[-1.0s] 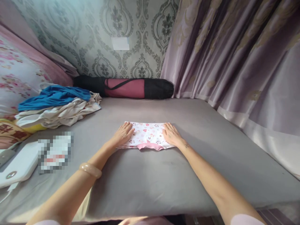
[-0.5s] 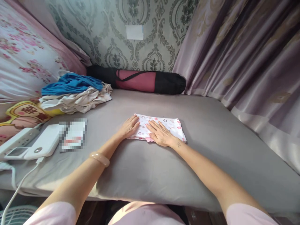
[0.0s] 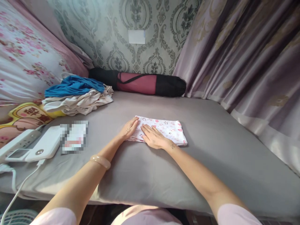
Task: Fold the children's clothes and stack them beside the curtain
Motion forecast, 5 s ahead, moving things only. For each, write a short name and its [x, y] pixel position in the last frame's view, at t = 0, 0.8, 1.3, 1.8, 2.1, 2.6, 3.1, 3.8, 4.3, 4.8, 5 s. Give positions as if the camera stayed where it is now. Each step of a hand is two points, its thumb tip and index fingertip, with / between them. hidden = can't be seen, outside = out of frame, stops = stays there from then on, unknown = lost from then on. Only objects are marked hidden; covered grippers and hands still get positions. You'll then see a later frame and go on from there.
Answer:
white child's top with pink print and collar: [157, 129] [157, 129] [158, 132] [171, 130] [200, 123] [251, 129] [251, 127] [220, 124] stops
left hand: [137, 121]/[138, 119] [149, 128]/[148, 122] [136, 126]/[130, 127] unknown
right hand: [142, 136]/[140, 127] [167, 129]/[167, 123] [180, 131]/[183, 138] [177, 133]/[179, 133] [198, 131]/[201, 130] [259, 136]/[254, 132] [252, 135]/[251, 131] [213, 128]/[211, 124] [207, 129]/[205, 123] unknown

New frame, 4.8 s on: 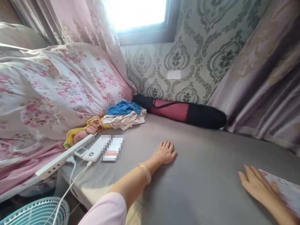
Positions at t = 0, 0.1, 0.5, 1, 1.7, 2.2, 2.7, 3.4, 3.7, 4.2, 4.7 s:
blue Pepsi T-shirt: [124, 108] [124, 108] [124, 108] [127, 108] [139, 107] [165, 129] [187, 146] [207, 174] [195, 176] [199, 177] [212, 174]
left hand: [177, 153]/[173, 144] [176, 152]/[173, 146] [134, 122]/[137, 122] [116, 116]/[116, 113] [139, 89]/[140, 88] [175, 104]/[177, 101] [192, 132]/[195, 129] [198, 152]/[200, 144] [201, 149]/[200, 150] [203, 158]/[194, 157] [193, 168]/[194, 166]

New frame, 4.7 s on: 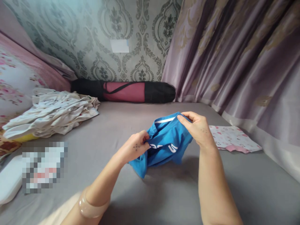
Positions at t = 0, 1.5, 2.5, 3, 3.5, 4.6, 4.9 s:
blue Pepsi T-shirt: [163, 143] [148, 150] [147, 121] [147, 115] [148, 120] [142, 153] [146, 162]
left hand: [147, 145]/[148, 143] [129, 122]/[128, 122] [110, 39]/[111, 49] [123, 73]/[119, 72] [128, 67]/[126, 72] unknown
right hand: [178, 116]/[177, 115] [173, 127]/[172, 127] [186, 59]/[183, 65] [181, 77]/[177, 82] [184, 68]/[180, 76] [250, 19]/[222, 32] [166, 110]/[164, 111]

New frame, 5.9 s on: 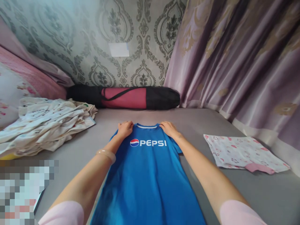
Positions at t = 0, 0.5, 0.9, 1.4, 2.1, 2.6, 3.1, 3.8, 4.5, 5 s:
blue Pepsi T-shirt: [148, 167] [147, 165] [148, 165] [151, 168] [151, 169] [150, 168] [151, 169] [151, 166] [145, 168] [141, 166]
left hand: [132, 124]/[133, 126] [137, 123]/[134, 124] [146, 126]/[146, 123] [166, 137]/[165, 131] [169, 138]/[166, 130] [169, 138]/[166, 130] [169, 138]/[165, 130] [169, 139]/[166, 131] [105, 140]/[104, 142] [117, 139]/[114, 140]
right hand: [160, 125]/[160, 126] [158, 125]/[157, 125] [171, 120]/[173, 130] [171, 129]/[172, 130] [178, 130]/[181, 131] [178, 130]/[180, 130] [182, 133]/[181, 134] [187, 136]/[188, 137] [166, 135]/[164, 132] [132, 134]/[129, 129]

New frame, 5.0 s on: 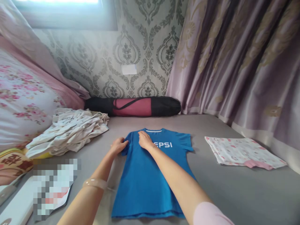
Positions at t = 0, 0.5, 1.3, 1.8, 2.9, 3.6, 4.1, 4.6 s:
blue Pepsi T-shirt: [150, 166] [152, 166] [154, 165] [154, 165] [154, 166] stops
right hand: [141, 137]/[138, 133] [135, 137]/[138, 132] [135, 138]/[137, 132] [135, 138]/[137, 133] [133, 137]/[136, 132] [165, 129]/[164, 129] [164, 136]/[163, 133] [195, 174]/[201, 185]

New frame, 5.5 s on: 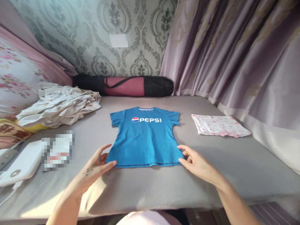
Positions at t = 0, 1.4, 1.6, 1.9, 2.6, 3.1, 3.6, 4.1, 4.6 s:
left hand: [117, 158]/[113, 145] [105, 163]/[116, 156] [106, 166]/[114, 160] [109, 144]/[111, 146] [120, 126]/[117, 127] [119, 123]/[118, 122] [125, 125]/[118, 125] [126, 157]/[127, 143] [141, 132]/[144, 128]
right hand: [181, 158]/[177, 149] [188, 162]/[174, 159] [189, 166]/[177, 166] [180, 154]/[177, 158] [159, 133]/[162, 125] [158, 132]/[162, 125] [159, 133]/[162, 125] [170, 156]/[167, 144] [153, 137]/[150, 132]

